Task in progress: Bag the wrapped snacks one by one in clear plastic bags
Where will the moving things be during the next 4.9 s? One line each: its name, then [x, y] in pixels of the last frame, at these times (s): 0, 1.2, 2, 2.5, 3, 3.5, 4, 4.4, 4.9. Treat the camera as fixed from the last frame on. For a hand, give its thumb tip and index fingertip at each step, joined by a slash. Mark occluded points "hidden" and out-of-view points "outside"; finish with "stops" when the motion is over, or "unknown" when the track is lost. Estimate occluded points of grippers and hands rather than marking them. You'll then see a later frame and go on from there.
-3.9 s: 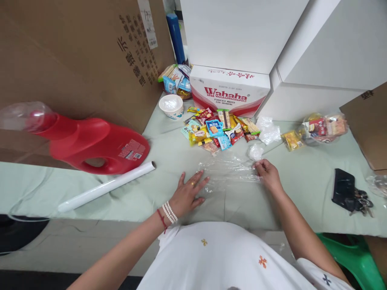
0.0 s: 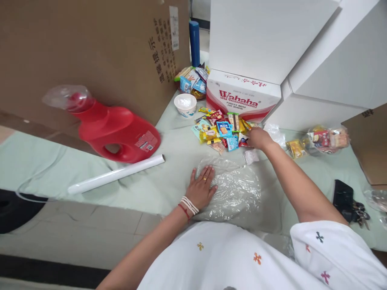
clear plastic bag: [233, 192] [233, 192] [235, 186] [224, 192] [228, 188] [230, 190] [230, 184] [226, 176] [222, 175]
red and white snack packet: [244, 139] [223, 185] [229, 184] stops
left hand: [216, 186]/[216, 169] [210, 185]/[211, 169] [218, 190]/[225, 185] [205, 171]/[205, 171] [200, 177]/[212, 170] [211, 197]/[210, 199] [214, 206]/[220, 197] [205, 177]/[201, 186] [200, 175]/[195, 161]
right hand: [247, 140]/[246, 137] [228, 189]/[225, 184] [248, 207]/[244, 208] [251, 210]/[247, 211] [251, 201]/[250, 204] [250, 189]/[249, 192] [248, 180]/[250, 183] [248, 178]/[251, 183] [228, 164]/[226, 156]

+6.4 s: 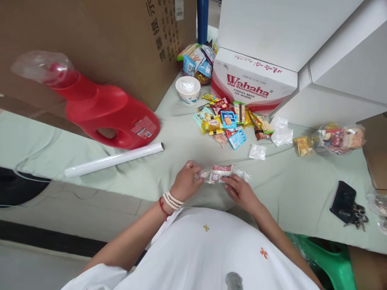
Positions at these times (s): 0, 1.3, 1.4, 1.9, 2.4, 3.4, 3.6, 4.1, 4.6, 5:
clear plastic bag: [223, 173] [254, 169] [287, 166] [295, 153] stops
red and white snack packet: [221, 172] [254, 168] [288, 166] [295, 153] stops
white paper bowl: [188, 89] [188, 89] [188, 89] [188, 89] [198, 95] [226, 168] [229, 171] [227, 162] [237, 168] [278, 185]
bunch of folded plastic bags: [188, 85] [188, 85] [188, 85] [188, 85] [198, 94] [220, 171] [222, 175] [266, 164] [299, 126] [299, 126]
left hand: [204, 178]/[205, 177] [228, 172]/[227, 164] [220, 166]/[217, 162] [195, 114]/[193, 106] [197, 112]/[198, 113] [211, 177]/[221, 164] [213, 177]/[224, 164] [216, 176]/[224, 168] [225, 180]/[231, 181] [259, 193]/[263, 199]
right hand: [227, 186]/[220, 180] [263, 174]/[262, 169] [289, 169]/[292, 168] [301, 166]/[306, 166] [308, 180]/[311, 175] [227, 172]/[223, 171] [227, 177]/[221, 170] [265, 166]/[271, 153] [313, 137]/[320, 129] [289, 197]/[283, 188]

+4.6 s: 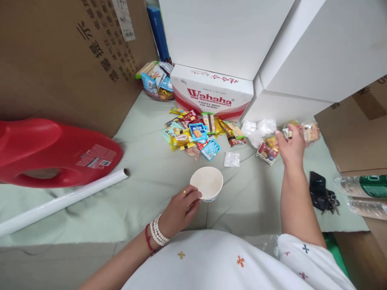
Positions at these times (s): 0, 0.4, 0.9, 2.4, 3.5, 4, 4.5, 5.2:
white paper bowl: [207, 184] [248, 194] [233, 195] [294, 145] hidden [313, 129] stops
plastic-wrapped bowl of snacks: [304, 133] [304, 133] [301, 136] [328, 112] stops
pink plastic plate: [159, 91] [159, 91] [159, 91] [159, 91] [159, 91] [158, 93] [151, 134] [225, 130]
bunch of assorted wrapped snacks: [157, 80] [157, 80] [157, 80] [157, 80] [157, 80] [155, 83] [149, 123] [192, 132]
left hand: [197, 199]/[204, 199] [233, 207]/[238, 212] [219, 204]/[223, 210] [241, 177]/[249, 168] [164, 129]/[166, 130] [168, 103]/[165, 101] [153, 149]/[151, 151] [207, 138]/[200, 144]
right hand: [274, 139]/[279, 130] [264, 203]/[257, 194] [292, 148]/[291, 146] [297, 156]/[298, 160] unknown

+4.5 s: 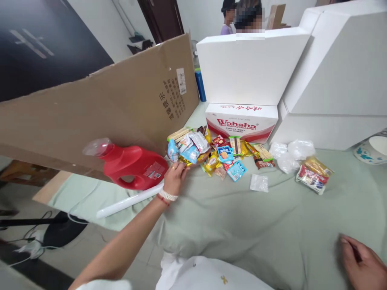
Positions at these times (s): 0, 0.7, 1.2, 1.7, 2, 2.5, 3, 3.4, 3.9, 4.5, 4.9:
pink plastic plate: [189, 155] [248, 152] [307, 214] [350, 188] [370, 177] [370, 180] stops
bunch of assorted wrapped snacks: [188, 146] [219, 153] [231, 160] stops
clear plastic bag: [259, 183] [259, 183] [259, 183] [259, 183] [259, 183] [263, 188] [262, 216] [244, 206] [233, 212] [238, 233] [239, 225]
left hand: [189, 167]/[187, 168] [231, 159]/[225, 165] [256, 201]/[265, 207] [252, 216]/[262, 209] [221, 226]/[231, 227] [212, 226]/[218, 226] [252, 214]/[250, 215] [229, 206]/[226, 209] [227, 211]/[225, 216] [231, 225]/[229, 221] [222, 241]/[223, 240]
right hand: [342, 245]/[339, 241] [341, 251]/[339, 244] [352, 286]/[333, 252] unknown

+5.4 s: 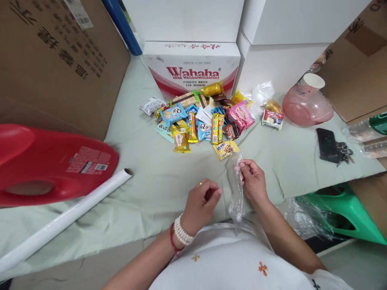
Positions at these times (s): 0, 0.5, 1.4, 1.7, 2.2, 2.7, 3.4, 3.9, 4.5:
clear plastic bag: [235, 188] [234, 191] [217, 178] [215, 177] [225, 174] [219, 182] [216, 178] [222, 171] [212, 181]
left hand: [220, 190]/[217, 197] [233, 176]/[234, 181] [200, 166]/[201, 174] [198, 166]/[199, 173] [210, 178]/[211, 181] [201, 171]/[201, 180] [200, 177]/[190, 169] [223, 199]/[221, 189] [185, 182]/[183, 188]
right hand: [241, 162]/[239, 163] [242, 162]/[239, 162] [236, 172]/[233, 177] [221, 182]/[222, 180] [229, 175]/[231, 175] [243, 166]/[241, 168] [224, 196]/[224, 197] [224, 195]/[225, 196] [238, 199]/[234, 185]

